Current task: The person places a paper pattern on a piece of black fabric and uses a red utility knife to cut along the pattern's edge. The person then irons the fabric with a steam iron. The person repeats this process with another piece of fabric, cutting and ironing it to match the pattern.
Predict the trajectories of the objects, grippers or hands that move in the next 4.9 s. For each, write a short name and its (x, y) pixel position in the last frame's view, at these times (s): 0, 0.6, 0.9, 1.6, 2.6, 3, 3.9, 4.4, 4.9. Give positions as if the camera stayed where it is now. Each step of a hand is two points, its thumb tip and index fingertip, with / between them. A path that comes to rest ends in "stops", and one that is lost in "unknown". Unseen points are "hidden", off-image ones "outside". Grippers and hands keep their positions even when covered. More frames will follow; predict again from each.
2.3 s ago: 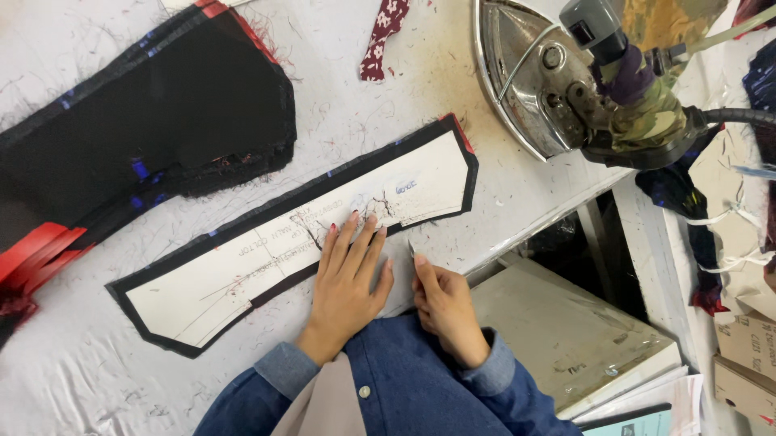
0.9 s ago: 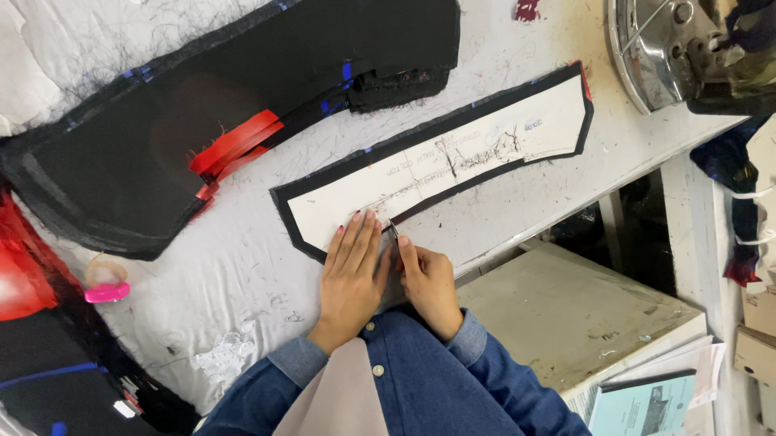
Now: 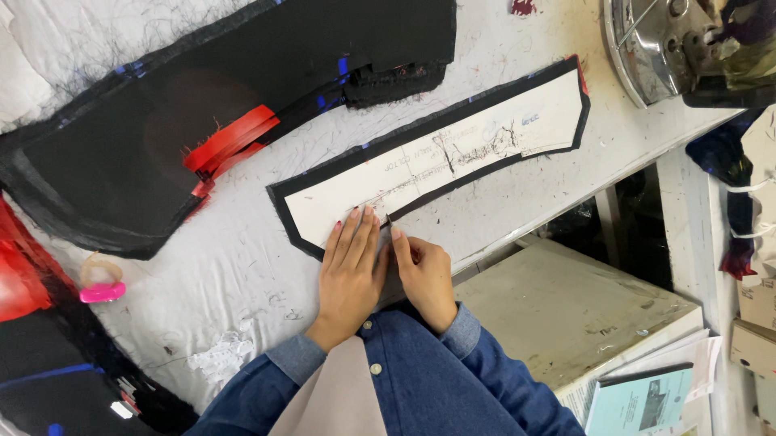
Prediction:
red thread snips: (395, 240) (331, 255) (322, 267) stops
steam iron with camouflage-wrapped handle: (694, 51) (694, 51) (694, 51) (694, 51) (569, 166) (591, 142) (513, 179) (522, 183) (453, 206)
left hand: (386, 244)/(377, 217) (301, 242)/(301, 223) (462, 208)/(462, 186) (495, 167)/(477, 155) (480, 182)/(440, 165) (445, 193)/(418, 180) (406, 222)/(385, 218) (383, 221)/(370, 220) (309, 243)/(304, 231)
right hand: (397, 232)/(395, 264) (371, 271)/(362, 241) (528, 174)/(524, 165) (675, 14)/outside (551, 208)/(576, 175) (578, 166)/(588, 130) (495, 227)/(507, 187) (518, 227)/(514, 187) (423, 263)/(423, 218)

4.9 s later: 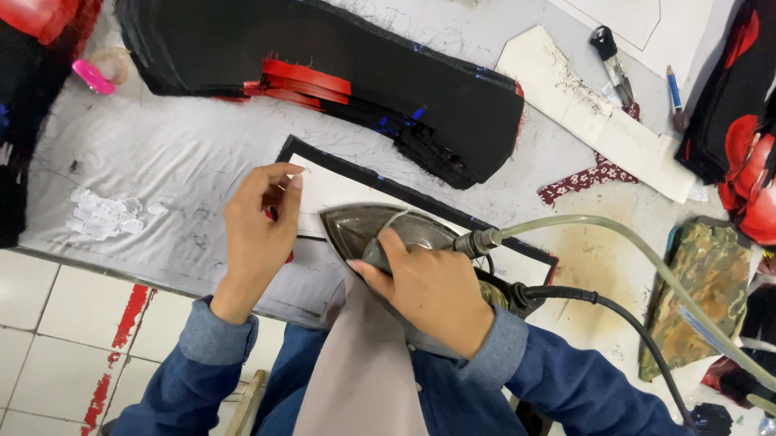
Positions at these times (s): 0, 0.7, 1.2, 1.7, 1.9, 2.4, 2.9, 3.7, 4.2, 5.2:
white paper collar pattern: (394, 206) (394, 206) (394, 206) (434, 290) (399, 315) stops
steam iron with camouflage-wrapped handle: (418, 260) (613, 326) (573, 312) stops
black fabric collar piece: (415, 200) (415, 200) (415, 200) (424, 225) (427, 228) (376, 65) (353, 56) stops
black fabric collar piece with cherry print: (27, 61) (27, 61) (27, 61) (27, 61) (27, 61) (27, 61) (27, 61) (27, 61) outside outside
small white sticker: hidden hidden hidden outside outside outside outside outside outside (18, 284)
left hand: (297, 182)/(304, 171) (337, 225)/(344, 201) (280, 227)/(279, 188) (303, 192)/(272, 172) (311, 188)/(285, 179) (179, 0)/outside (99, 205)/(98, 185) outside outside outside
right hand: (363, 273)/(391, 245) (599, 312)/(606, 301) (480, 255)/(499, 242) (517, 315)/(509, 284) (527, 292)/(559, 277) (546, 134)/(560, 138) (194, 83)/(180, 57) outside outside outside

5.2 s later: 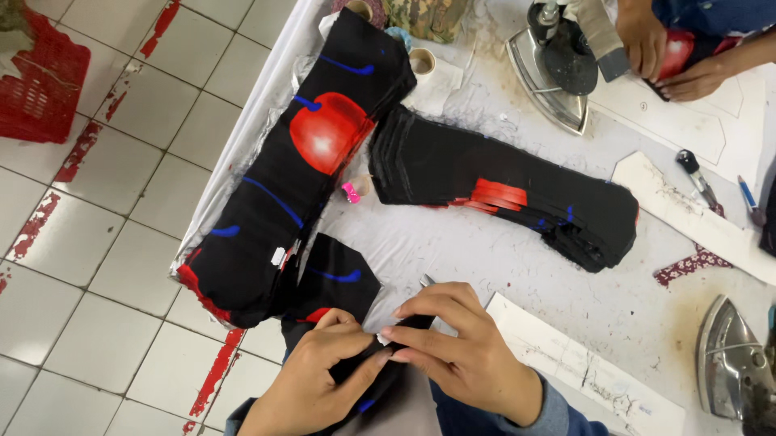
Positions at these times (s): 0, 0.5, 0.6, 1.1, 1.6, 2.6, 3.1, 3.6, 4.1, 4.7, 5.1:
black fabric collar piece with cherry print: (339, 327) (342, 334) (341, 334) (343, 333) (348, 330) (354, 348) (312, 376) (360, 361) (400, 347) (605, 382) (675, 326)
small white sticker: (383, 338) (396, 348) (398, 352) (413, 353) (405, 357) (374, 334) (382, 289) (358, 285) hidden hidden hidden
left hand: (389, 357)/(365, 378) (397, 359)/(370, 387) (400, 360)/(372, 390) (410, 363)/(408, 369) (408, 375)/(392, 394) (374, 357)/(359, 374) outside unknown
right hand: (397, 349)/(383, 333) (408, 342)/(400, 345) (410, 359)/(399, 349) (418, 352)/(402, 347) (459, 302)/(444, 313) (382, 326)/(384, 335) (381, 290)/(383, 302) (367, 295)/(364, 286) (561, 345)/(579, 347) (651, 422)/(638, 359) outside

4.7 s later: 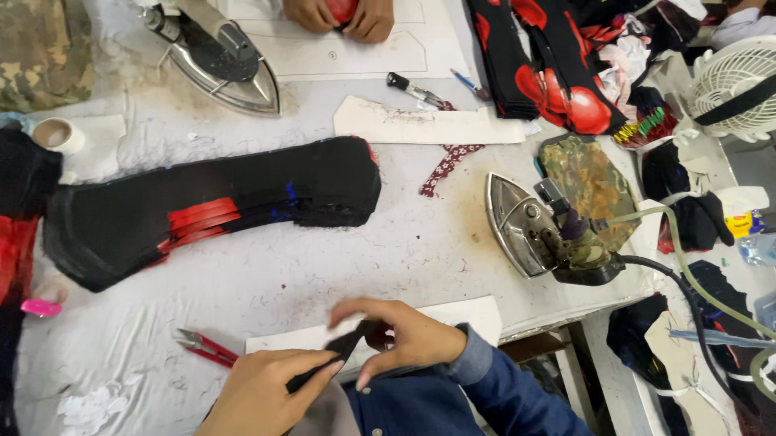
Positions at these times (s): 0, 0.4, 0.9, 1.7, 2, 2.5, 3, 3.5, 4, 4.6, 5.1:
white paper collar pattern: (388, 329) (388, 329) (388, 329) (388, 329) (388, 329) (388, 329) (388, 329) (388, 329) (388, 329) (368, 339) (370, 336)
black fabric collar piece with cherry print: (339, 349) (407, 245) (385, 278) (344, 292) (345, 287) (346, 277) (345, 278) (340, 275) (338, 259) stops
left hand: (332, 370)/(334, 360) (242, 321)/(246, 319) (275, 291)/(243, 289) (179, 297)/(174, 293) (219, 289)/(211, 296) (216, 279)/(211, 287) (213, 281)/(206, 295) (239, 292)/(187, 286) (212, 315)/(188, 312) (270, 362)/(234, 364) (271, 360)/(237, 370)
right hand: (361, 371)/(343, 313) (500, 257)/(487, 238) (489, 263)/(488, 266) (492, 247)/(486, 244) (462, 253)/(463, 263) (467, 245)/(471, 250) (466, 247)/(473, 257) (438, 272)/(435, 247) (462, 277)/(478, 263) (473, 303)/(489, 288) (455, 284)/(480, 266)

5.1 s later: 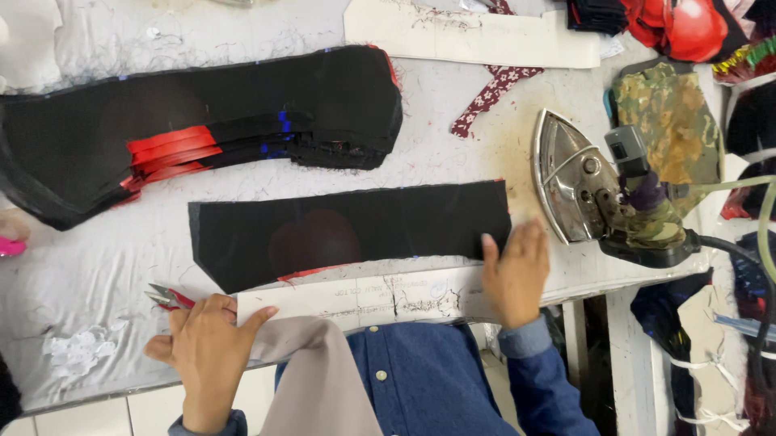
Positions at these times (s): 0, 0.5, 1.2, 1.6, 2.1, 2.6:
white paper collar pattern: (382, 299) (370, 250) (364, 233) (366, 232) (354, 232) (354, 229)
left hand: (272, 311)/(236, 317) (210, 259)/(206, 274) (229, 238)/(206, 246) (235, 232)/(209, 243) (234, 229)/(205, 248) (235, 228)/(204, 248)
right hand: (485, 243)/(518, 223) (497, 238)/(505, 228) (482, 213)/(498, 213) (484, 213)/(501, 211) (490, 251)/(491, 233) (490, 258)/(486, 235)

